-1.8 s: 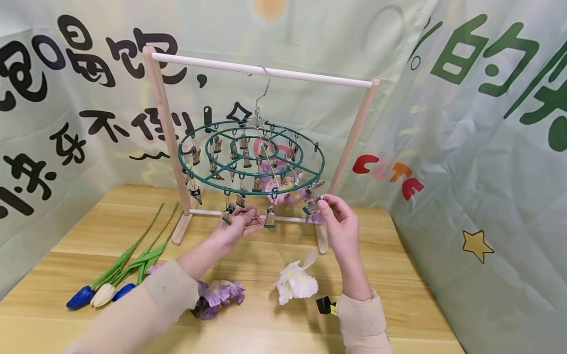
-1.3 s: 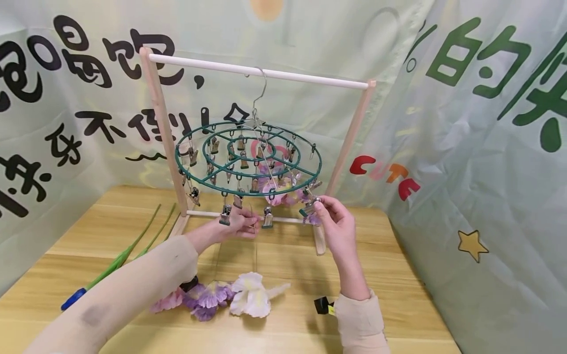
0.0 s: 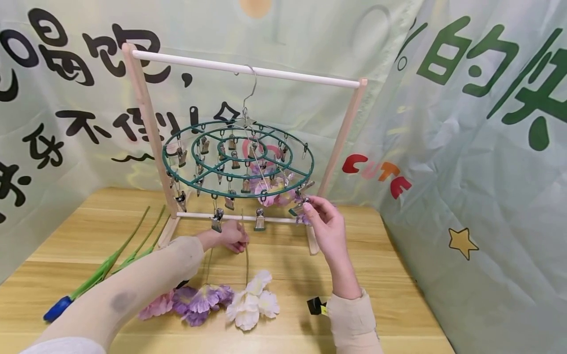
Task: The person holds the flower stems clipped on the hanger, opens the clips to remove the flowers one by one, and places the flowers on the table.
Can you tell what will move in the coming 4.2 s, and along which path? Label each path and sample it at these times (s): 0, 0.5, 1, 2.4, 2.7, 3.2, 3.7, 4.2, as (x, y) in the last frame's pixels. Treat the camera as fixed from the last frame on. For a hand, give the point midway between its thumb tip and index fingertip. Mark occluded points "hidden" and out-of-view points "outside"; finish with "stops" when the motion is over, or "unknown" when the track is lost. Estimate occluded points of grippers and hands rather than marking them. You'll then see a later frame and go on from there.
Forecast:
purple artificial iris: (300, 212) (300, 212) (300, 212) (299, 212) (297, 214) (299, 216) (297, 216) (298, 230)
left hand: (253, 242) (254, 244) (256, 216) (288, 177) (291, 175) (291, 174) (291, 175) (291, 183)
right hand: (310, 203) (309, 201) (305, 204) (315, 179) (311, 182) (313, 183) (314, 183) (321, 180)

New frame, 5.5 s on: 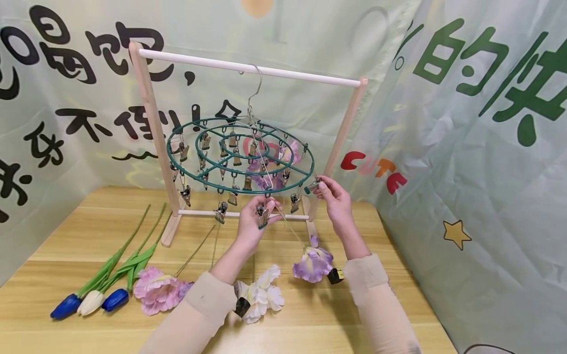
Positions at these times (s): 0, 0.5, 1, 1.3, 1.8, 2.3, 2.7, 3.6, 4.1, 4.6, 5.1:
purple artificial iris: (313, 263) (323, 265) (312, 274) (311, 272) (299, 265) (293, 266) (284, 272) (282, 276) stops
left hand: (279, 203) (272, 208) (266, 211) (266, 209) (265, 205) (269, 211) (275, 222) (263, 210) (254, 208) (234, 209) (245, 194)
right hand: (324, 180) (324, 181) (324, 181) (326, 180) (326, 181) (325, 183) (325, 184) (323, 185) (320, 188) (313, 196) (293, 211)

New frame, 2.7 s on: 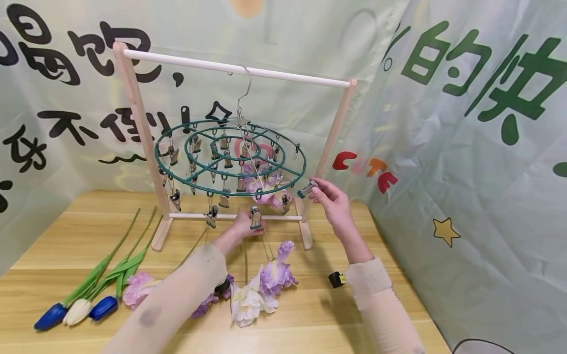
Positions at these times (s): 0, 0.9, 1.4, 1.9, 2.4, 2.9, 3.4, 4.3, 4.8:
pink artificial flower: (260, 189) (260, 189) (260, 189) (260, 189) (260, 189) (260, 189) (260, 189) (259, 237) (284, 208)
left hand: (267, 223) (255, 212) (246, 210) (225, 211) (236, 196) (205, 197) (190, 191) (196, 192) (230, 214)
right hand: (316, 184) (315, 185) (312, 189) (304, 196) (285, 213) (267, 221) (266, 212) (246, 216) (263, 211)

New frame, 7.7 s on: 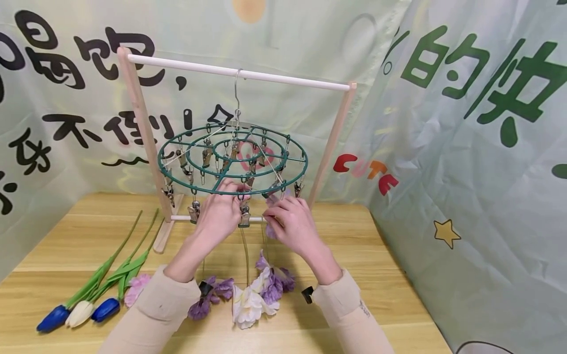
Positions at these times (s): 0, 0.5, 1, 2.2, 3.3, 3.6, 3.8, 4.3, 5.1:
pink artificial flower: hidden (299, 239) (303, 253) (309, 272) (308, 278) stops
left hand: (245, 194) (244, 193) (245, 192) (246, 193) (250, 194) (245, 194) (243, 200) (273, 209) (278, 193)
right hand: (269, 216) (280, 225) (292, 234) (309, 251) (307, 255) (310, 237) (313, 222) (295, 208) (284, 201)

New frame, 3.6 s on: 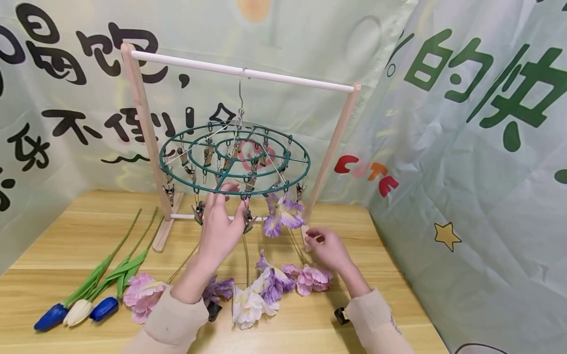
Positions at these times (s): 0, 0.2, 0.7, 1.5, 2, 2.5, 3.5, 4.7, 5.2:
purple artificial iris: (283, 215) (283, 215) (283, 215) (284, 224) (293, 229) (312, 224) (313, 225) (312, 225) (321, 234)
left hand: (247, 194) (245, 200) (275, 209) (281, 193) (286, 195) (292, 183) (287, 188) (284, 188) (282, 185)
right hand: (311, 237) (314, 223) (296, 209) (285, 201) (292, 202) (295, 205) (289, 208) (287, 210) (297, 217)

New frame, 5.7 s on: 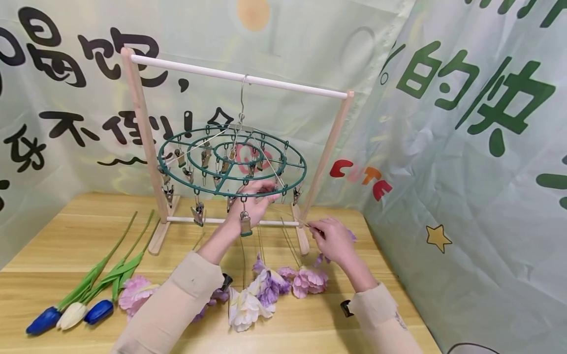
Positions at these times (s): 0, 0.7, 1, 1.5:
purple artificial iris: (335, 247) (342, 280) (342, 284) hidden
right hand: (313, 228) (333, 250) (333, 257) unknown

